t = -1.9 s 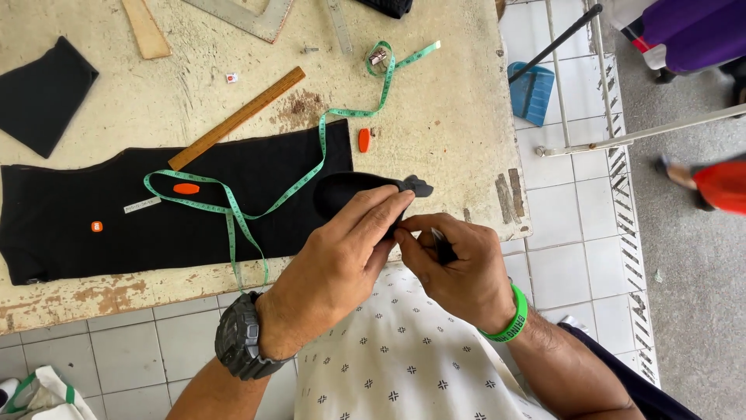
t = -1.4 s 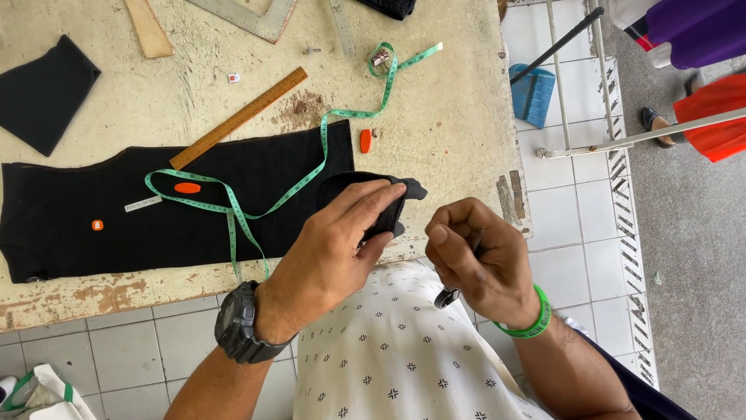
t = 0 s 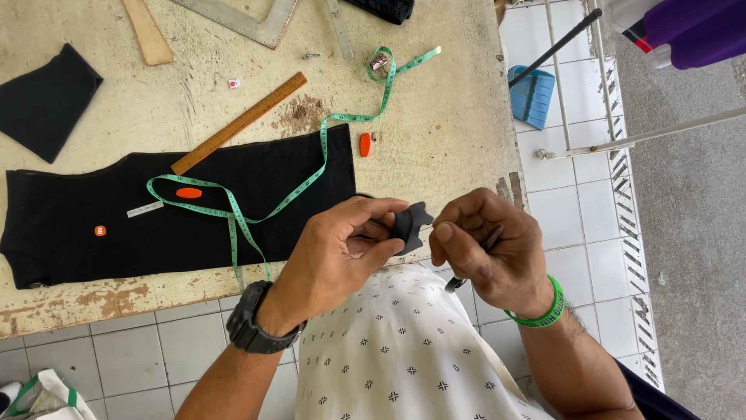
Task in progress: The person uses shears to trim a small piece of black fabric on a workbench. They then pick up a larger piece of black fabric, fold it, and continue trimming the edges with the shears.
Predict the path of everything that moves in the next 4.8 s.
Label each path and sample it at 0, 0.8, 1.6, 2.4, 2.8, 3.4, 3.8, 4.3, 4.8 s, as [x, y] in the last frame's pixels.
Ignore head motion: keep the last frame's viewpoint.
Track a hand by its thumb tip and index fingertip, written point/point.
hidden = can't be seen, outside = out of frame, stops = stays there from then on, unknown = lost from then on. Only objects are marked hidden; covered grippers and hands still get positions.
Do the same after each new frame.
small black fabric piece: [402, 226] [400, 228] [393, 182] [401, 260] [411, 244] [395, 189] [406, 198] [401, 210] [392, 206]
black tailor's shears: [476, 257] [485, 270] [476, 251] [482, 265] [474, 263] [479, 258] [476, 253] [471, 249] [471, 262]
left hand: [403, 251]/[410, 210] [402, 243]/[413, 209] [379, 213]/[388, 165] [396, 225]/[405, 222] [401, 233]/[407, 229] [388, 213]/[387, 166] [401, 232]/[411, 182] [400, 239]/[419, 193] [397, 242]/[410, 186]
right hand: [443, 229]/[444, 235] [437, 259]/[432, 260] [415, 226]/[424, 218] [440, 233]/[424, 226] [440, 231]/[428, 234] [417, 239]/[424, 235] [414, 227]/[416, 216] [410, 241]/[412, 228] [420, 235]/[420, 234]

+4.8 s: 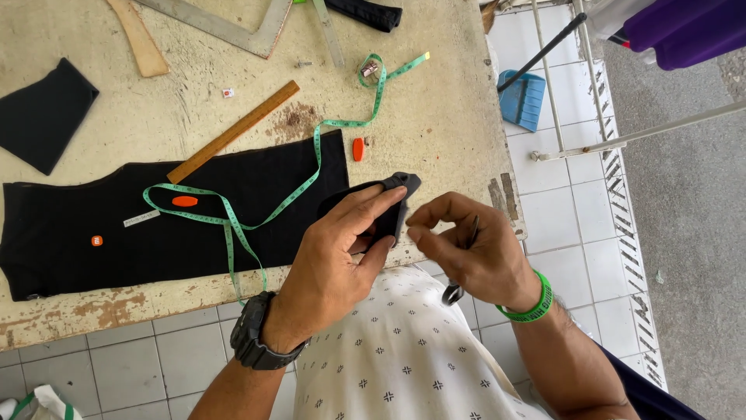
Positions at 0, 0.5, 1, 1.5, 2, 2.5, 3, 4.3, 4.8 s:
small black fabric piece: [385, 208] [376, 203] [378, 201] [376, 218] [392, 237] [406, 250] [384, 218] [399, 265] [386, 194]
black tailor's shears: [464, 261] [448, 247] [455, 250] [547, 237] [543, 246] [547, 246] [557, 214] [473, 236] [456, 264]
left hand: [391, 243]/[402, 187] [380, 235]/[394, 183] [374, 228]/[385, 174] [362, 248]/[379, 193] [390, 246]/[403, 221] [401, 267]/[418, 233] [374, 224]/[379, 183] [390, 244]/[389, 241] [372, 217]/[370, 172]
right hand: [413, 236]/[414, 235] [399, 229]/[402, 234] [424, 232]/[427, 235] [593, 219]/[584, 219] [557, 228]/[543, 229] [551, 233]/[537, 232] [529, 136]/[535, 144] [418, 234]/[419, 240] [379, 262]/[378, 244]

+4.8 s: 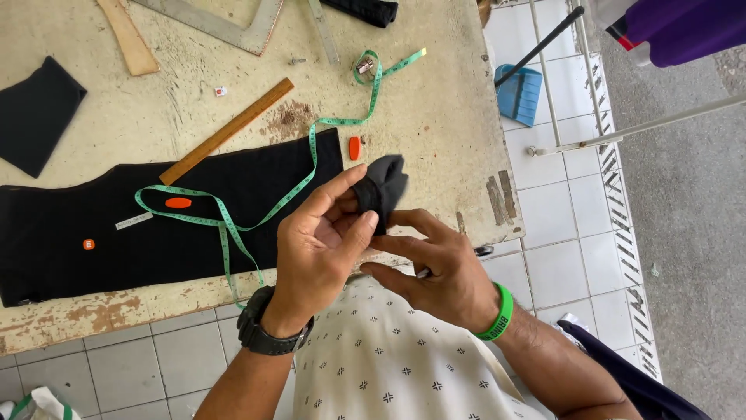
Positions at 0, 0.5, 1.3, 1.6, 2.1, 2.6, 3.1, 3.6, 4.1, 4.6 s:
small black fabric piece: [380, 191] [385, 204] [386, 217] [371, 203] [367, 208] [371, 212] [376, 216] [382, 217] [386, 210] [388, 208]
black tailor's shears: [452, 262] [469, 236] [459, 233] [446, 276] [453, 246] [453, 249] [467, 251] stops
left hand: [366, 215]/[363, 169] [376, 236]/[375, 188] [385, 241]/[388, 186] [357, 223]/[361, 177] [362, 242]/[361, 185] [368, 248]/[368, 191] [377, 256]/[380, 194] [385, 249]/[383, 194] stops
right hand: [373, 261]/[372, 243] [407, 217]/[389, 211] [410, 206]/[422, 202] [440, 232]/[423, 234] [398, 251]/[417, 228] [396, 255]/[414, 234] [400, 260]/[417, 240] [399, 249]/[418, 231] [398, 253]/[415, 233] [404, 251]/[421, 231]

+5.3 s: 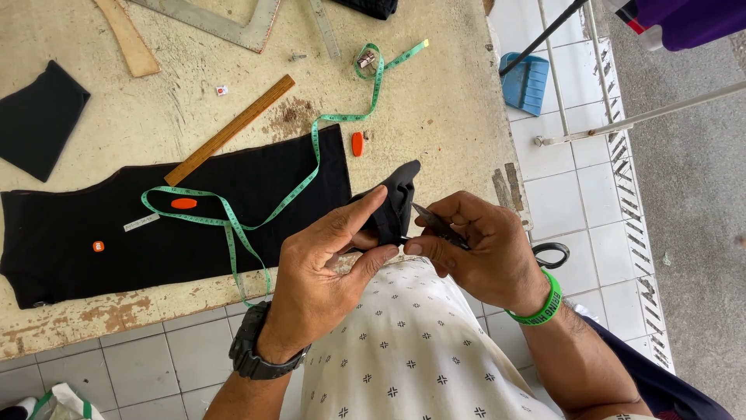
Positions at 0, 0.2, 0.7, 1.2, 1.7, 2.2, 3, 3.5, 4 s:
black tailor's shears: [472, 244] [475, 248] [479, 248] [480, 246] [485, 254] [471, 248] [477, 242] [465, 246] [472, 247]
left hand: [396, 255]/[382, 193] [398, 255]/[387, 194] [392, 258]/[385, 203] [397, 256]/[385, 201] [389, 260]/[376, 198] [384, 263]/[375, 199] [389, 248]/[388, 190] [391, 247]/[397, 192] [389, 244]/[392, 184]
right hand: [413, 249]/[428, 231] [414, 251]/[430, 233] [410, 258]/[425, 236] [410, 253]/[430, 231] [418, 269]/[434, 250] [402, 257]/[399, 243] [427, 247]/[434, 238] [395, 237]/[395, 229] [433, 222]/[434, 227]

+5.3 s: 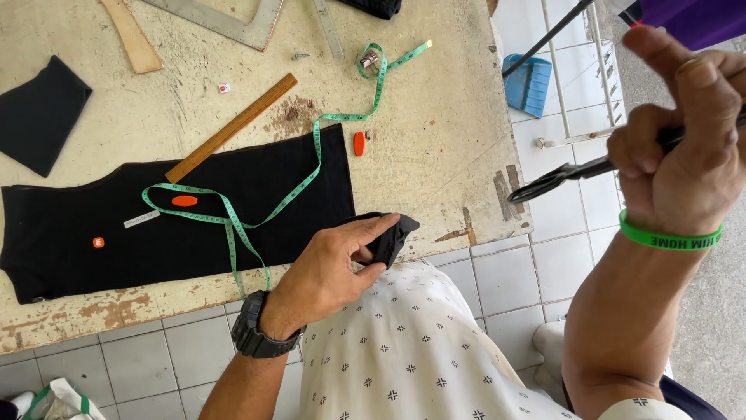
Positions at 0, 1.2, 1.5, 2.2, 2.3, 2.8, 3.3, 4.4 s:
small black fabric piece: [387, 238] [380, 221] [385, 224] [379, 213] [375, 221] [376, 223] [383, 235] [368, 218]
black tailor's shears: [624, 159] [471, 262] [524, 254] [529, 224] [497, 238] [468, 226] [468, 217] [504, 237]
left hand: [382, 270]/[399, 213] [379, 254]/[384, 193] [380, 255]/[383, 194] [366, 241]/[366, 198] [375, 252]/[378, 199] [355, 247]/[377, 199] [377, 249]/[382, 198] [378, 255]/[387, 192]
right hand: [694, 67]/[688, 102] [431, 253]/[432, 266] [501, 240]/[493, 250] [470, 205]/[474, 190] [435, 225]/[437, 205] [410, 223]/[411, 221] [406, 224]/[399, 216] [460, 223]/[457, 217]

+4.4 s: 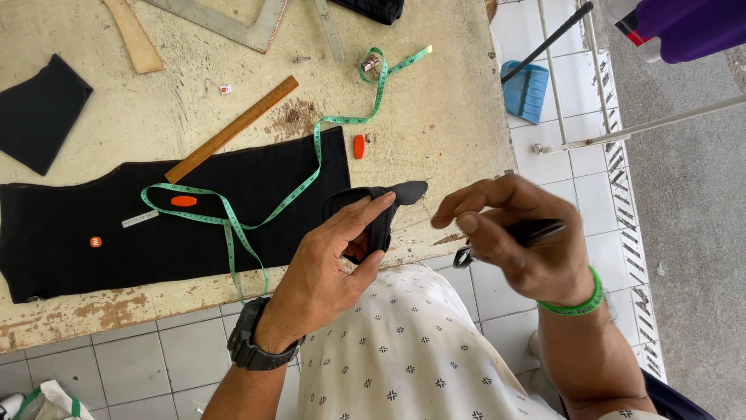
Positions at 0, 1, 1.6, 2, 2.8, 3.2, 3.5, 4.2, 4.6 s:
small black fabric piece: [371, 219] [370, 198] [359, 199] [360, 200] [351, 177] [353, 181] [361, 187] [382, 204] [389, 205]
black tailor's shears: [507, 239] [550, 204] [556, 204] [559, 204] [530, 262] [449, 265] [450, 271] [455, 249] [464, 251]
left hand: [380, 256]/[390, 194] [352, 216]/[350, 160] [327, 206]/[324, 150] [334, 210]/[328, 154] [362, 208]/[355, 182] [334, 192]/[344, 185] [324, 194]/[337, 188] [352, 235]/[366, 228] [361, 236]/[375, 230]
right hand: [463, 225]/[460, 219] [511, 157]/[507, 162] [513, 155]/[513, 165] [515, 156]/[513, 165] [464, 256]/[457, 245] [429, 253]/[429, 227] [474, 248]/[450, 255] [398, 241]/[408, 224] [400, 228]/[396, 211]

